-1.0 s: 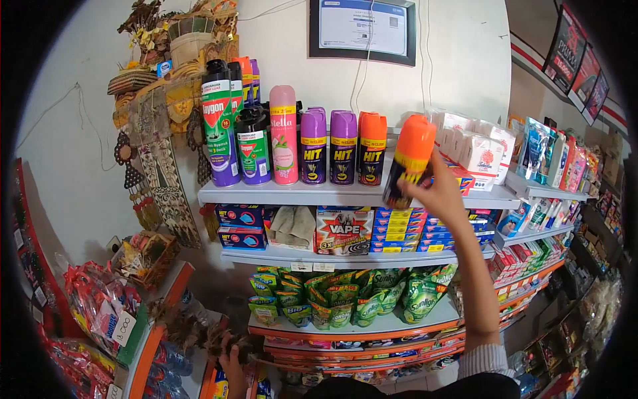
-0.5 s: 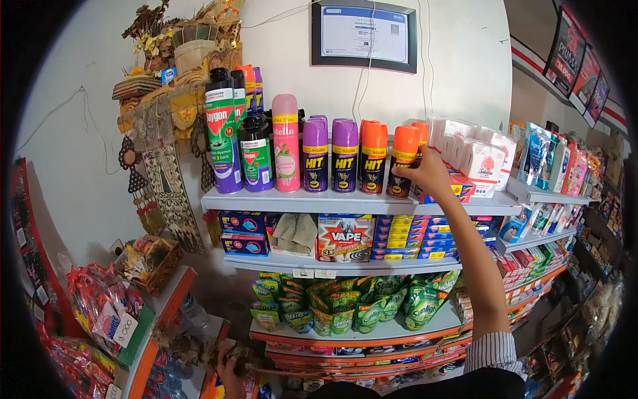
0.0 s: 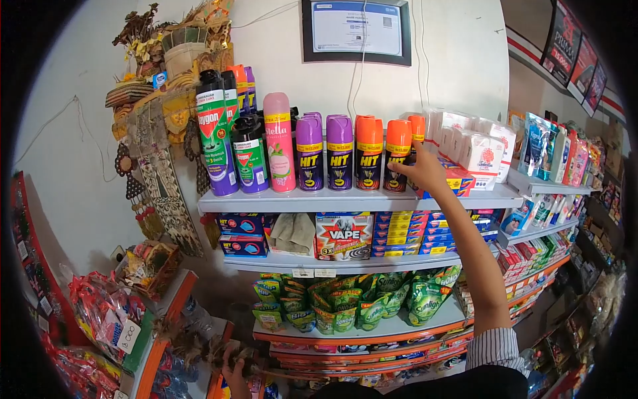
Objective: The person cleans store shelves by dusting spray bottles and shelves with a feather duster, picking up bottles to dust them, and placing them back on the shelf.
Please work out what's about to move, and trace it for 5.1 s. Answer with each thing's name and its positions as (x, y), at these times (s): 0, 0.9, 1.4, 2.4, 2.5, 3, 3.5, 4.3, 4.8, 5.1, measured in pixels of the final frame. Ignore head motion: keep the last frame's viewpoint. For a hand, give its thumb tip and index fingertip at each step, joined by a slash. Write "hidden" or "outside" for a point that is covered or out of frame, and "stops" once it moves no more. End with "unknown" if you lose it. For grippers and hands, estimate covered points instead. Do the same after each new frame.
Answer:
orange-capped HIT spray can: (398, 156) (398, 156) (398, 155) (397, 155) (397, 155) (397, 155) (411, 162) stops
brown feather duster: (209, 350) (204, 347) (206, 349) (203, 354) (202, 352) (210, 353) (212, 339) (224, 336) (226, 344) (230, 343)
left hand: (245, 359)/(232, 346) (242, 358)/(231, 344) (242, 360)/(232, 346) (242, 365)/(232, 352) (241, 365)/(231, 352) (249, 365)/(240, 354) (254, 358)/(248, 348) (266, 362)/(261, 355) (265, 366)/(262, 359) (267, 365)/(264, 359)
right hand: (391, 166)/(409, 145) (392, 165)/(406, 148) (392, 166)/(406, 148) (394, 164)/(403, 150) (393, 165)/(402, 151) (393, 164)/(404, 152) (377, 282)/(371, 264) outside outside outside

